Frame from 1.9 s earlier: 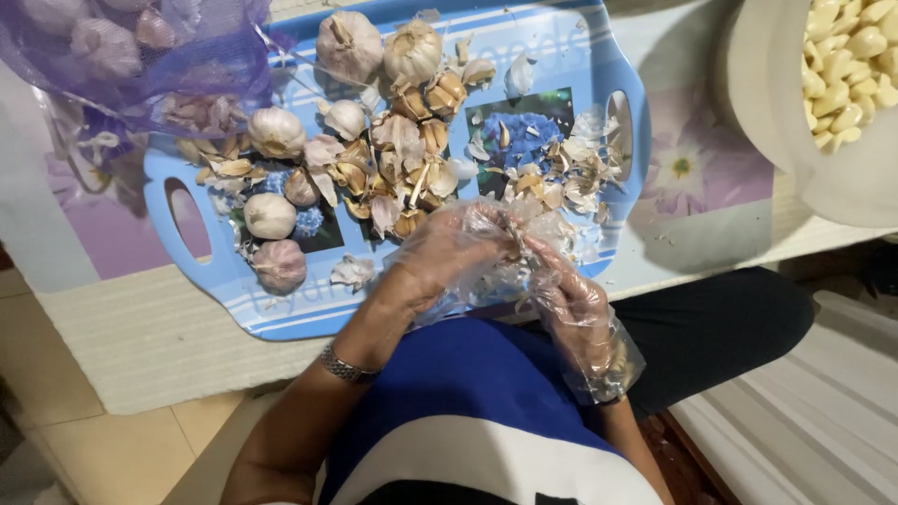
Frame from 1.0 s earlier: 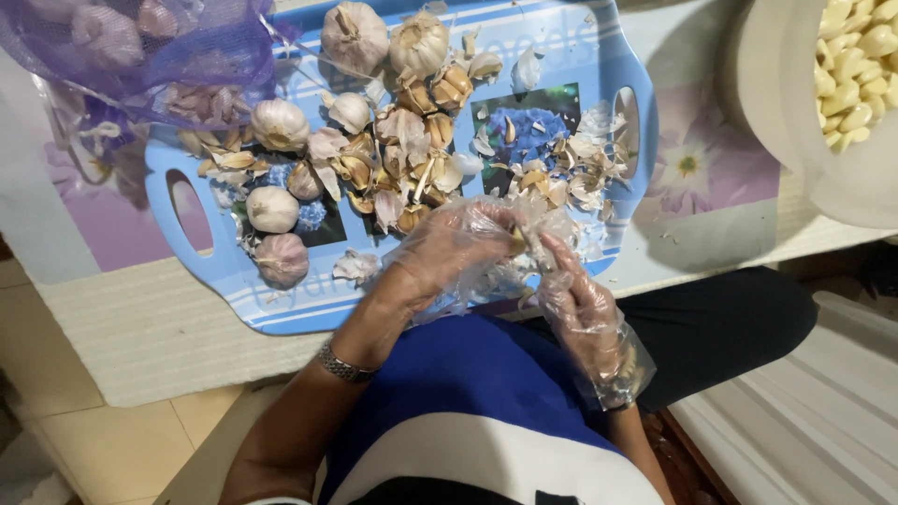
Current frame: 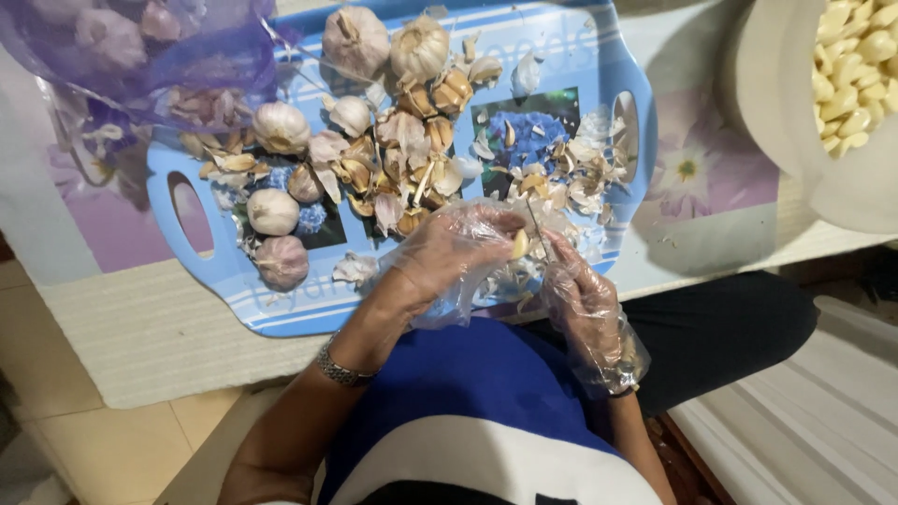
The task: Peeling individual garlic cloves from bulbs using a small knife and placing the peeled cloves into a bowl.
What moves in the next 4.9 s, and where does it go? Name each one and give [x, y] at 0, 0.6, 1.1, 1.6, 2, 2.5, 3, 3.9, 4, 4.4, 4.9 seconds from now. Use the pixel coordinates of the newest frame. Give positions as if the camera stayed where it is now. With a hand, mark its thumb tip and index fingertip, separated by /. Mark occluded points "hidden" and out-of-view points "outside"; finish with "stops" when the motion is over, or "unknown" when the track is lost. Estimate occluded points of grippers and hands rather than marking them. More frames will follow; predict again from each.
small paring knife: [546, 252] [534, 267] [532, 259] [550, 256] [544, 267] [533, 272] [548, 265] [546, 260] [544, 261] [534, 271] [564, 254]
left hand: [525, 242]/[501, 200] [507, 249]/[479, 202] [518, 243]/[506, 208] [516, 245]/[506, 213] [516, 254]/[511, 229] [503, 201]/[521, 198] [482, 207]/[500, 202] [473, 197]/[496, 204] [461, 191]/[487, 196] [496, 233]/[503, 212] [501, 236]/[510, 213]
right hand: [555, 273]/[549, 233] [540, 285]/[537, 245] [542, 276]/[531, 241] [551, 285]/[564, 236] [547, 275]/[531, 273] [537, 295]/[531, 271] [541, 279]/[534, 282] [542, 274]/[535, 252] [539, 280]/[535, 255] [544, 286]/[537, 264] [561, 266]/[559, 244]

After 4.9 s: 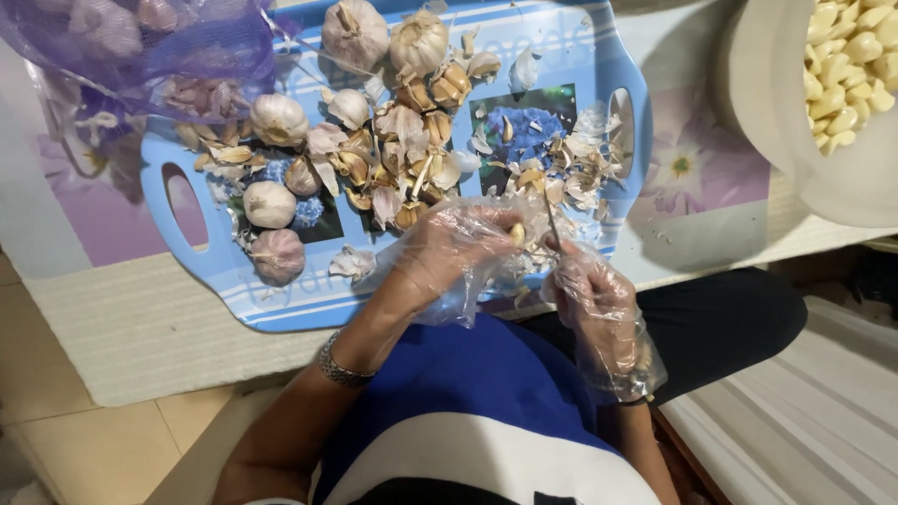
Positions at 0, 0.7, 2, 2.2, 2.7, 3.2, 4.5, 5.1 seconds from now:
small paring knife: [560, 250] [541, 263] [564, 222] [562, 220] [572, 229] [567, 226] [549, 253] [537, 262]
left hand: [499, 229]/[507, 207] [456, 212]/[487, 208] [531, 230]/[528, 229] [528, 229]/[525, 225] [509, 227]/[520, 213] [489, 225]/[522, 213] [460, 202]/[491, 196] [431, 205]/[473, 197]
right hand: [557, 261]/[554, 240] [557, 296]/[546, 267] [535, 233]/[543, 228] [532, 228]/[537, 226] [542, 235]/[548, 238] [530, 241]/[538, 239] [547, 264]/[543, 245] [535, 285]/[534, 263]

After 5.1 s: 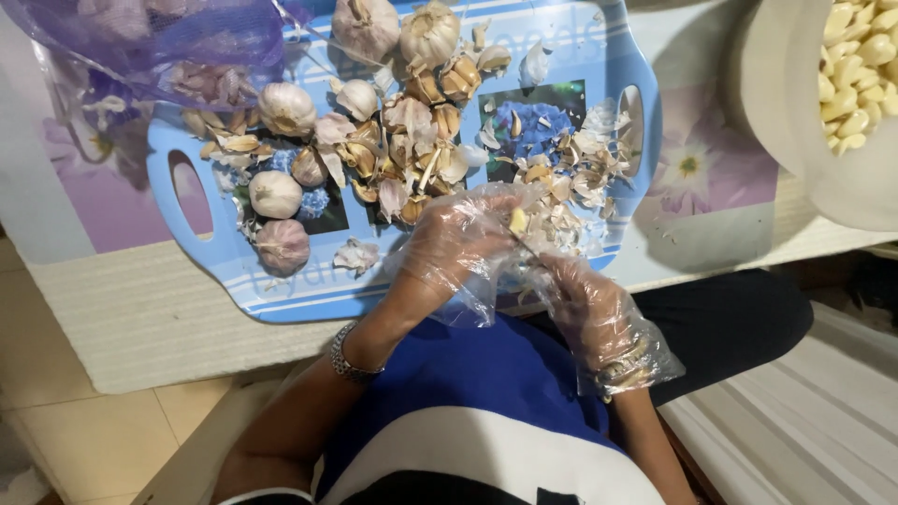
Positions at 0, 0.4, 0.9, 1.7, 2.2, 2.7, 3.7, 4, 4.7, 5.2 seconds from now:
small paring knife: [542, 261] [570, 251] [570, 225] [573, 230] [572, 240] [594, 232] [570, 245] [572, 251] [552, 257] [535, 264]
left hand: [439, 202]/[479, 194] [473, 184]/[510, 201] [490, 211]/[511, 185] [517, 233]/[524, 203] [525, 243]/[517, 209] [513, 251]/[507, 224] [516, 237]/[510, 219] [525, 260]/[512, 219] [492, 252]/[488, 223] [489, 232]/[490, 208]
right hand: [539, 285]/[539, 262] [566, 263]/[557, 258] [539, 233]/[542, 230] [544, 238]/[545, 251] [543, 238]/[544, 243] [556, 233]/[561, 242] [570, 248]/[551, 242] [575, 256]/[563, 270] [551, 267]/[551, 236] [534, 279]/[539, 248]

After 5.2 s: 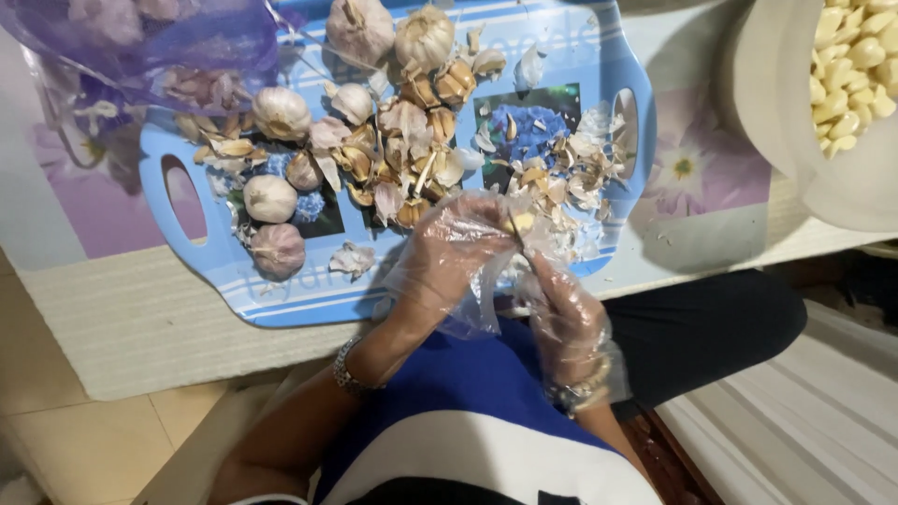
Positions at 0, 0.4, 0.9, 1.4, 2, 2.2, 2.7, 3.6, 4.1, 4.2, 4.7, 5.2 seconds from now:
small paring knife: [532, 265] [546, 255] [548, 257] [539, 251] [538, 256] [536, 266] [555, 259] [534, 267] [540, 264] [549, 258] [562, 250] [571, 229]
left hand: [486, 234]/[487, 209] [499, 234]/[488, 199] [458, 199]/[467, 201] [444, 244]/[466, 212] [480, 211]/[481, 211] [500, 232]/[489, 213] [513, 236]/[515, 206] [513, 231]/[508, 208] [512, 227]/[506, 201] [513, 229]/[507, 204] [523, 235]/[511, 214] [517, 226]/[505, 215]
right hand: [531, 280]/[536, 249] [541, 275]/[542, 244] [543, 273]/[546, 243] [535, 280]/[539, 248] [529, 280]/[540, 253] [541, 284]/[547, 252] [558, 273]/[557, 248] [521, 286]/[528, 258] [528, 279]/[542, 248] [537, 274]/[546, 243] [550, 261]/[555, 244] [534, 230]/[536, 239]

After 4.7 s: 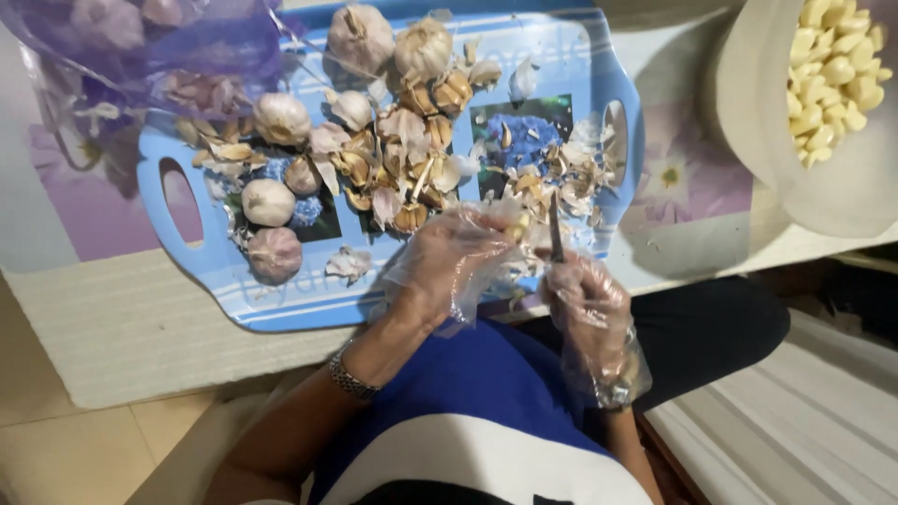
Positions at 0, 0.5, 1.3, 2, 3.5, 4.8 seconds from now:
small paring knife: [557, 255] [566, 235] [574, 235] [572, 242] [557, 222] [550, 241]
pale yellow garlic clove: [518, 229] [524, 231] [524, 237] [522, 242] [631, 144] hidden
left hand: [520, 241]/[508, 220] [515, 232]/[503, 221] [539, 253]/[534, 214] [540, 254]/[527, 211] [624, 161]/[631, 109] [485, 256]/[496, 214]
right hand: [545, 266]/[550, 250] [530, 236]/[532, 245] [535, 242]/[539, 252] [516, 236]/[528, 227] [555, 243]/[546, 240] [572, 236]/[544, 234]

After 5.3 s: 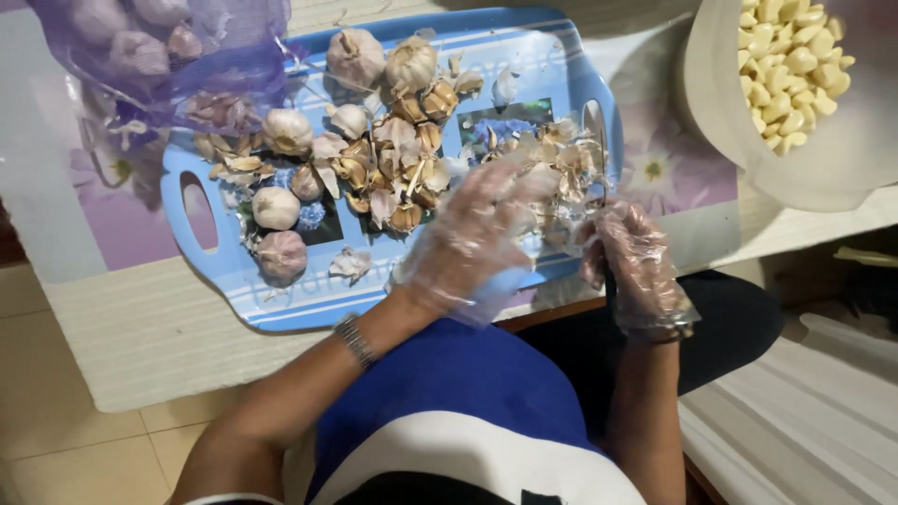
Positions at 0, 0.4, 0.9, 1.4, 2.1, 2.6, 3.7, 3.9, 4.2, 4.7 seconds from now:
small paring knife: [606, 208] [619, 177] [626, 168] [622, 168] [635, 183] [629, 196] [635, 212] [610, 195] [570, 198] [552, 212]
pile of loose garlic skins: [554, 182] [556, 166] [551, 144] [544, 137] [540, 126] stops
small unpeeled garlic clove: hidden hidden hidden hidden hidden [567, 175] [587, 170] [574, 175] [553, 188] [542, 195]
left hand: [541, 247]/[542, 202] [551, 176]/[556, 162] [573, 175]/[561, 176] [524, 171]/[531, 174] [567, 201]/[559, 209] [564, 187]/[561, 181] [582, 192]/[567, 162] [560, 208]/[535, 151] [530, 222]/[510, 164] [526, 242]/[507, 188]
right hand: [606, 210]/[590, 220] [629, 197]/[613, 205] [629, 181]/[614, 182] [628, 178]/[607, 178] [636, 191]/[622, 187] [632, 201]/[619, 197] [629, 225]/[617, 210] [620, 223]/[608, 197] [566, 228]/[577, 183] [553, 236]/[555, 196]

